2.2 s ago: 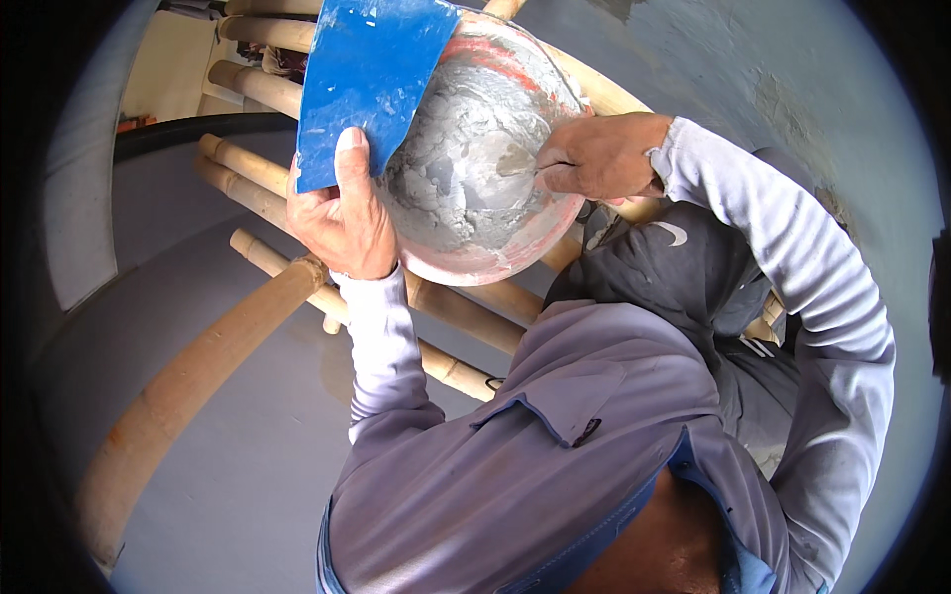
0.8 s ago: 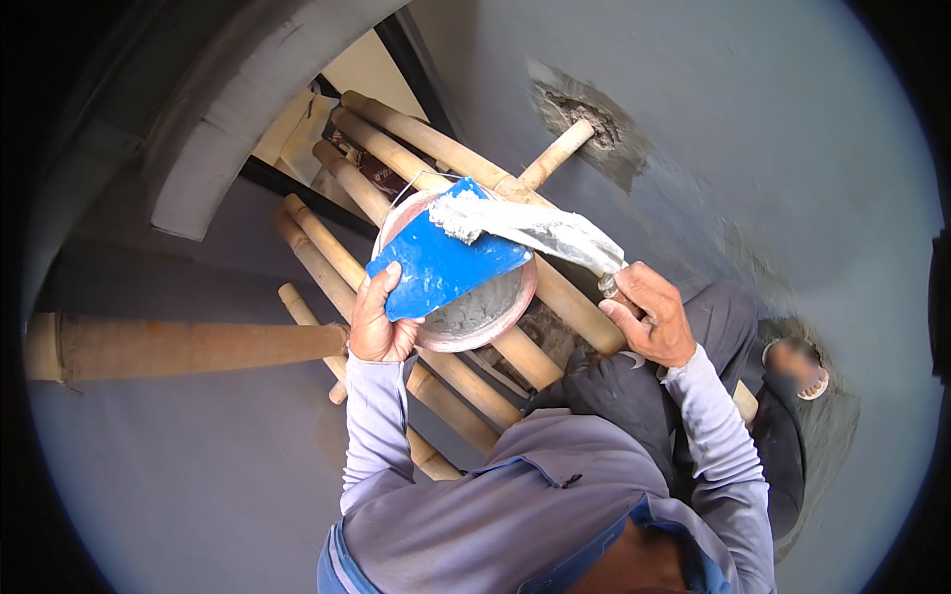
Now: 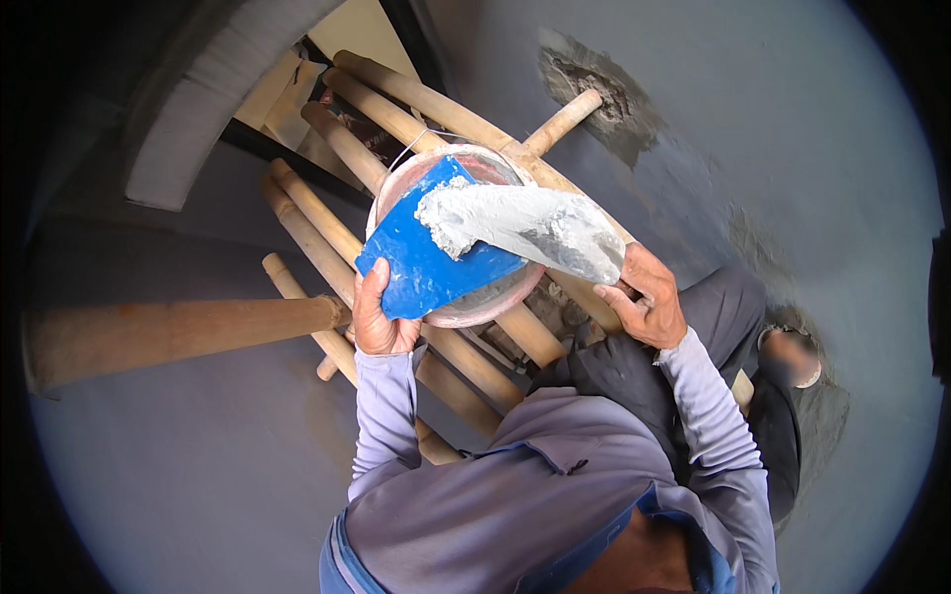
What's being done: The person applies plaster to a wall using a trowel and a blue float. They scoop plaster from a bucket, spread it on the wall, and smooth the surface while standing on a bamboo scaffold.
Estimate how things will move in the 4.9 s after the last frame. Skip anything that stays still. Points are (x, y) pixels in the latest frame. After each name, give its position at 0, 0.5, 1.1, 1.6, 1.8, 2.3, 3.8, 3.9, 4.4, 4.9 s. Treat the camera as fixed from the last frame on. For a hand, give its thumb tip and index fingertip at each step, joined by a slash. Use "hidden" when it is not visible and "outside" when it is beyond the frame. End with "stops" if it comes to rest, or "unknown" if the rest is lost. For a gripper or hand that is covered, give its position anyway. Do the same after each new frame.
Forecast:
blue plastic float: (431, 248) (437, 248) (454, 269) (452, 284) (454, 280) (408, 238) (792, 521) (785, 528) (747, 542) (713, 479)
metal trowel: (550, 233) (562, 242) (540, 237) (543, 270) (554, 275) (552, 239) hidden hidden hidden hidden
left hand: (374, 262)/(390, 233) (377, 263)/(392, 234) (407, 249)/(416, 221) (401, 265)/(411, 226) (401, 264)/(412, 230) (345, 254)/(351, 212) (786, 525)/(804, 500) (783, 529)/(800, 505) (747, 538)/(769, 504) (744, 473)/(738, 460)
right hand: (604, 293)/(608, 270) (614, 295)/(619, 276) (666, 279)/(623, 307) (657, 297)/(625, 319) (659, 300)/(630, 323) (629, 291)/(635, 295) (765, 525)/(774, 513) (768, 530)/(773, 518) (740, 548)/(743, 541) (711, 481)/(713, 476)

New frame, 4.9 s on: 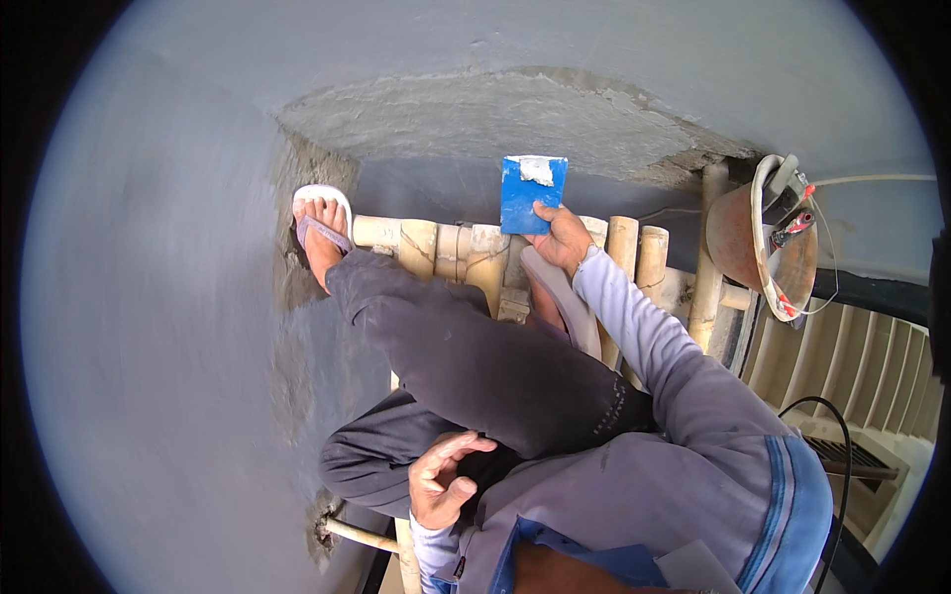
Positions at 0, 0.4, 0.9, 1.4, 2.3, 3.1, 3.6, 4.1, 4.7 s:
blue plastic float: (532, 195) (527, 186) (525, 165) (546, 165) (532, 179) (544, 147) (544, 188) (534, 194) (534, 180)
left hand: (471, 485)/(468, 436) (355, 512)/(334, 501) (393, 499)/(352, 501) stops
right hand: (536, 201)/(528, 194) (530, 189)/(525, 185) (538, 163)/(528, 161) (557, 167)/(544, 163) (534, 176)/(536, 173) (555, 143)/(548, 138) (547, 186)/(544, 184) (535, 193)/(537, 191) (536, 177)/(536, 175)

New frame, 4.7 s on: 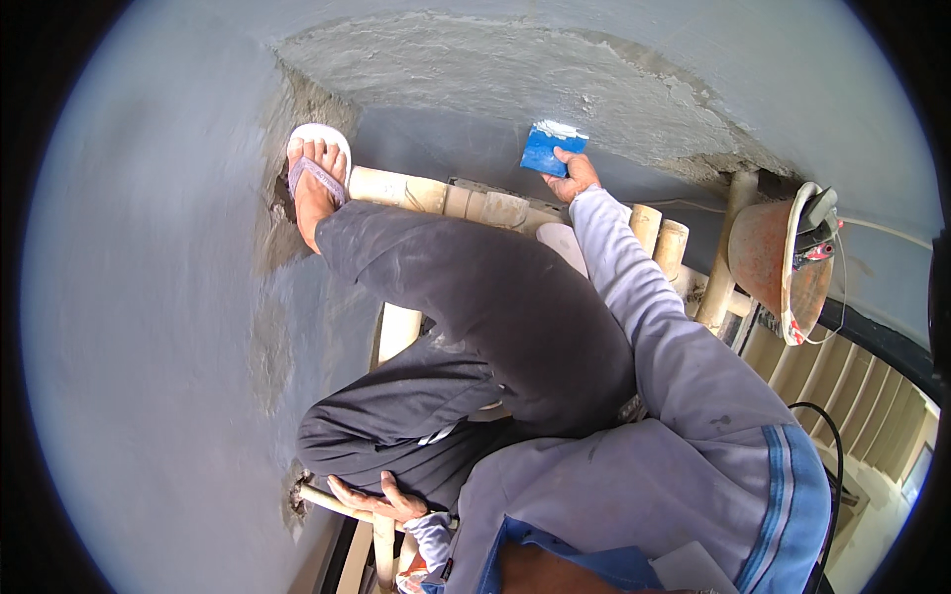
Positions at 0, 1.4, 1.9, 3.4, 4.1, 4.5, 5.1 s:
blue plastic float: (553, 148) (622, 131) (540, 162) (618, 98) (604, 157) (641, 139) (601, 163)
right hand: (556, 146)/(556, 143) (639, 135)/(626, 123) (540, 160)/(541, 160) (628, 110)/(622, 89) (614, 157)/(607, 148) (659, 140)/(649, 135) (607, 161)/(601, 156)

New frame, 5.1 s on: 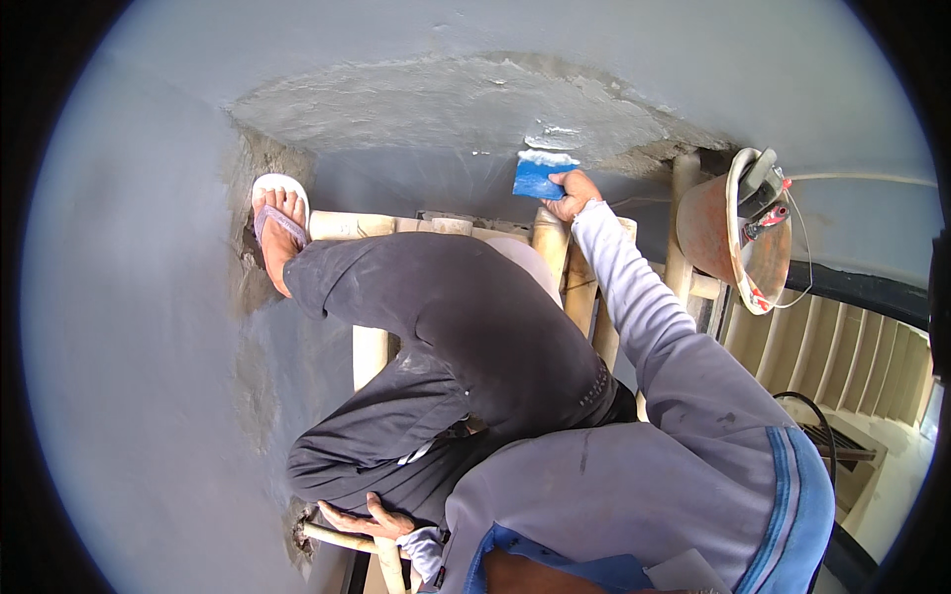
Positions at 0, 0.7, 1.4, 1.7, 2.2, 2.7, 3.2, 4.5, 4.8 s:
blue plastic float: (544, 174) (569, 149) (608, 190) (546, 174) (532, 168) (545, 136) (616, 193) (626, 184) (578, 185)
right hand: (548, 171)/(543, 167) (581, 144)/(575, 141) (623, 188)/(614, 180) (552, 171)/(548, 166) (537, 164)/(536, 163) (557, 132)/(550, 130) (628, 193)/(620, 186) (642, 178)/(632, 171) (589, 181)/(585, 177)

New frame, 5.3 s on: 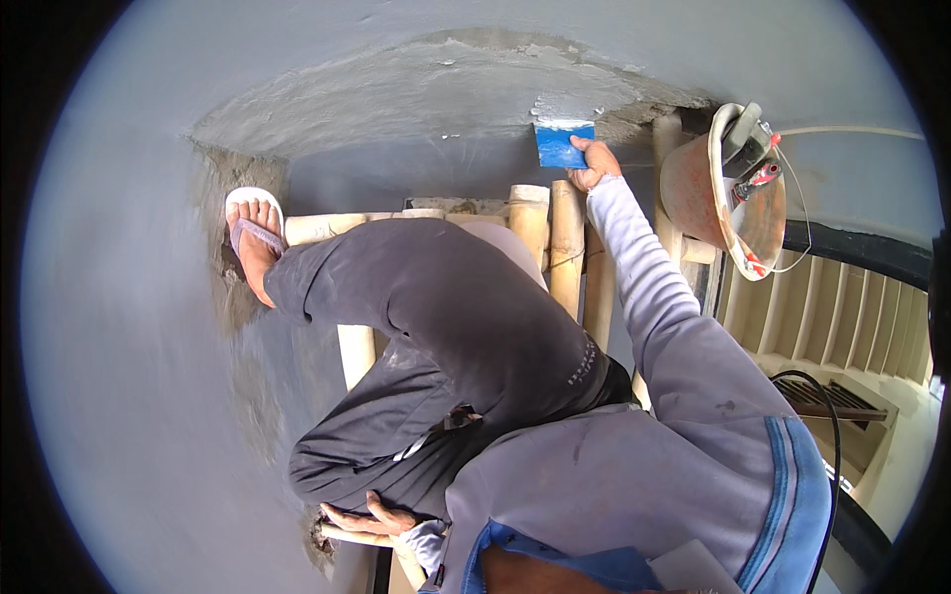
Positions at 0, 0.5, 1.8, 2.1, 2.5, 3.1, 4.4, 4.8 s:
blue plastic float: (563, 144) (587, 118) (540, 138) (551, 118) (554, 148) (487, 151) (499, 151) (504, 143)
right hand: (571, 134)/(568, 132) (600, 108)/(595, 107) (547, 133)/(547, 131) (565, 110)/(561, 109) (572, 141)/(560, 135) (493, 147)/(495, 144) (506, 151)/(509, 149) (510, 137)/(512, 136)

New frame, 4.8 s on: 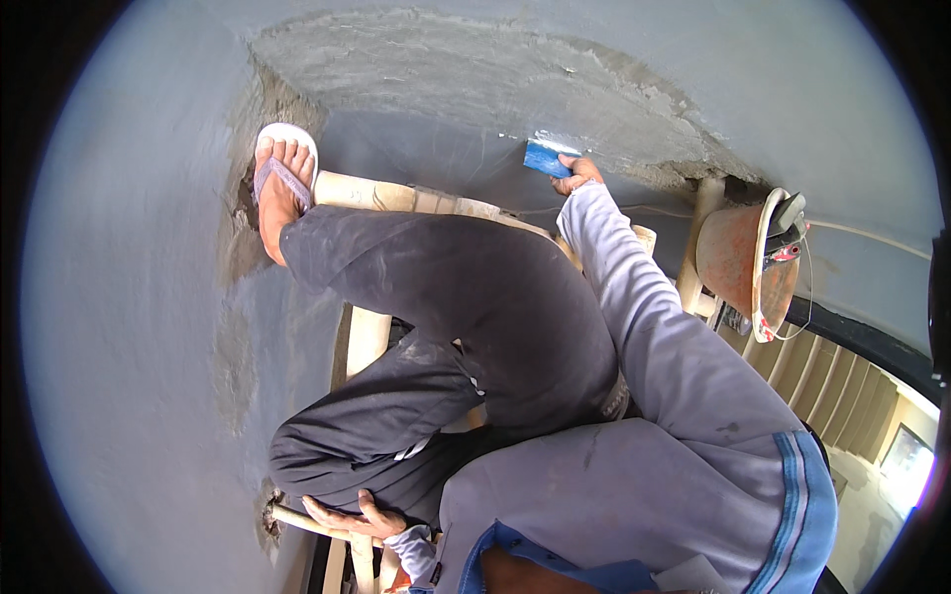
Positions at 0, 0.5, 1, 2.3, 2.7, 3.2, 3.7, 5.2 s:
blue plastic float: (551, 157) (564, 155) (512, 170) (520, 106) (544, 58) (544, 156) (511, 169) (649, 90)
right hand: (560, 154)/(560, 153) (574, 153)/(572, 150) (517, 167)/(519, 166) (534, 103)/(523, 101) (563, 61)/(544, 58) (555, 151)/(551, 146) (516, 169)/(519, 172) (670, 105)/(653, 95)

